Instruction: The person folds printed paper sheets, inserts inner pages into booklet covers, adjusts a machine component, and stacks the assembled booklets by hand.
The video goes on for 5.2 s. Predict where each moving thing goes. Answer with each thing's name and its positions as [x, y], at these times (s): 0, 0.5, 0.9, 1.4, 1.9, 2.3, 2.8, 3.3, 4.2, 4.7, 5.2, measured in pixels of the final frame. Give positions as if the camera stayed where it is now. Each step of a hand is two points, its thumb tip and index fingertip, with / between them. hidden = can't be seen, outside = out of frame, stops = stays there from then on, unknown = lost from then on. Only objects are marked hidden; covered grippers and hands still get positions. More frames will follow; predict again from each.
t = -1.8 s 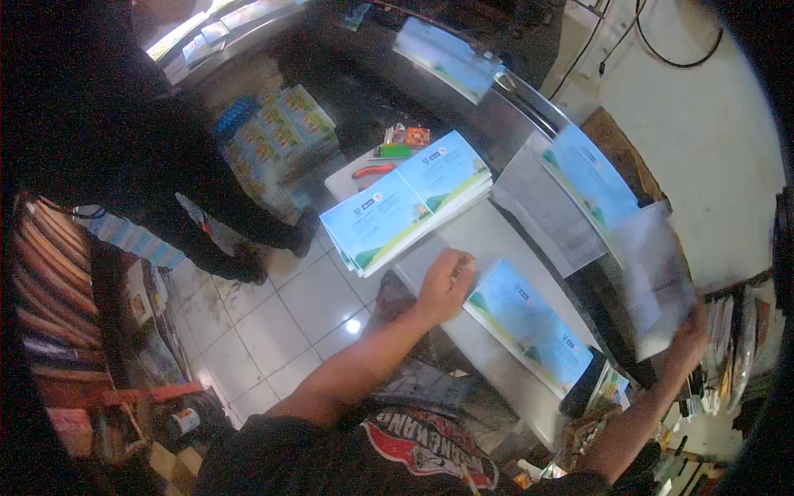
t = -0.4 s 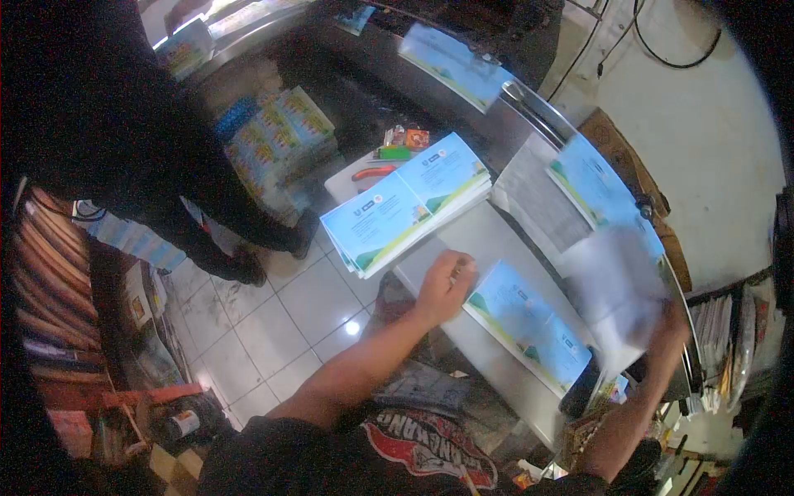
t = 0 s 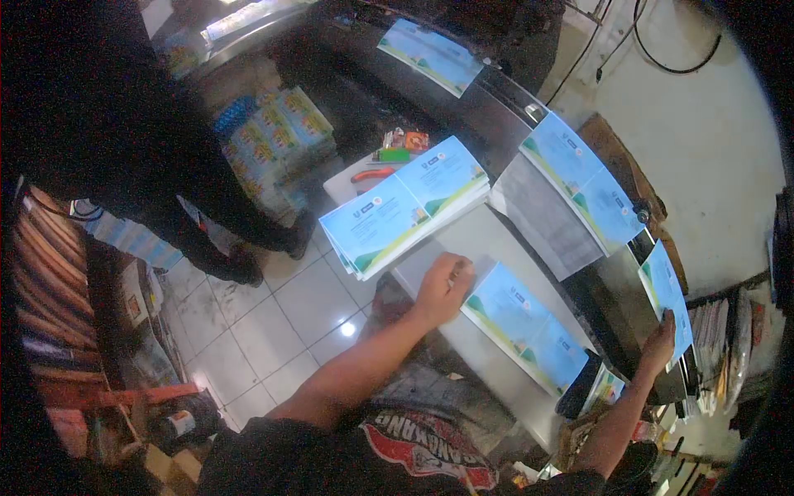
blue printed booklet sheet: [664, 298] [584, 185] [584, 185] [584, 185] [584, 185] [584, 185] [584, 185] [584, 185] hidden hidden hidden
blue printed booklet sheet: [526, 327] [525, 324] [524, 321] [670, 281] [583, 185] stops
blue printed booklet sheet: hidden hidden hidden [528, 328] [526, 324] [526, 326] [660, 283] [593, 189] stops
blue printed booklet sheet: hidden hidden hidden hidden hidden hidden [526, 326] [523, 323] [667, 261] [658, 297] [658, 297]
right hand: [660, 326]/[668, 312] [515, 358]/[539, 323] [540, 355]/[542, 328] [675, 321]/[683, 299] [522, 365]/[549, 323] [574, 344]/[572, 328] [664, 323]/[666, 303] [517, 368]/[542, 324] [684, 318]/[691, 301] [599, 336]/[614, 315] [534, 367]/[541, 346]

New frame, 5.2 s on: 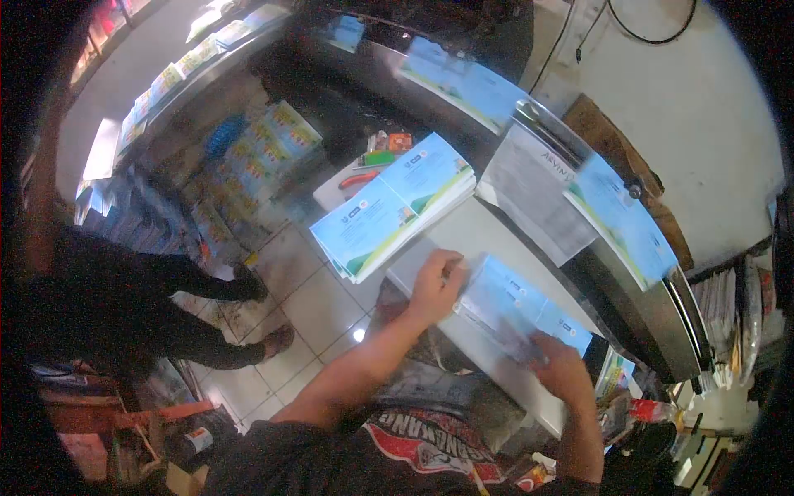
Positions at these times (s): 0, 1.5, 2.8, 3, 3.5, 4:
blue printed booklet sheet: [519, 315] [404, 57] stops
blue printed booklet sheet: hidden [520, 329] [572, 170] stops
blue printed booklet sheet: hidden hidden [520, 319] [507, 337] [705, 215] [406, 55]
right hand: [536, 357]/[542, 336] [584, 339]/[584, 326] [484, 374]/[519, 327] [490, 377]/[510, 346] [700, 284]/[706, 263] [508, 351]/[538, 309]

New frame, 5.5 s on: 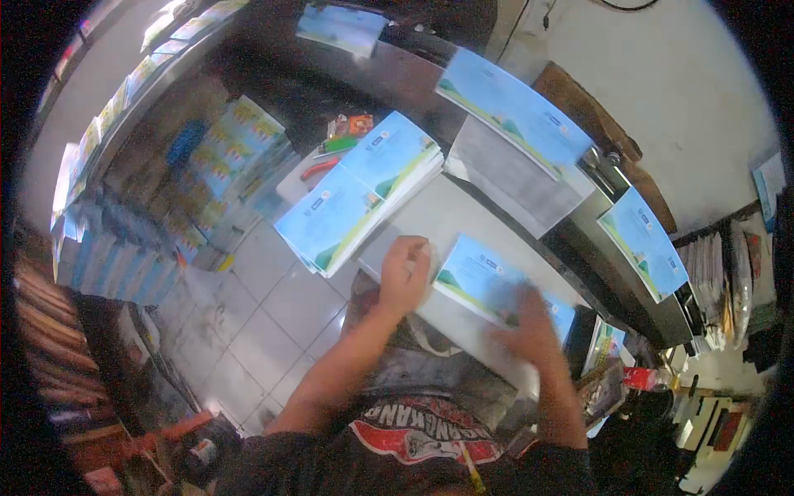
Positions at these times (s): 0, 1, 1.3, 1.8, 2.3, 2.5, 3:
blue printed booklet sheet: [501, 290] [710, 164] [639, 232] [552, 140] stops
blue printed booklet sheet: hidden [503, 294] [503, 294] [483, 318] [479, 324] [510, 309] [645, 236]
left hand: [427, 253]/[426, 244] [423, 247]/[422, 240] [423, 249]/[422, 240] [427, 248]/[425, 242] [428, 250]/[426, 242] [424, 249]/[423, 240] [404, 282]/[401, 274]
right hand: [499, 325]/[521, 288] [701, 255]/[708, 234] [618, 279]/[624, 261] [477, 367]/[496, 330] [495, 364]/[503, 334] [588, 309]/[589, 295] [645, 280]/[645, 259]

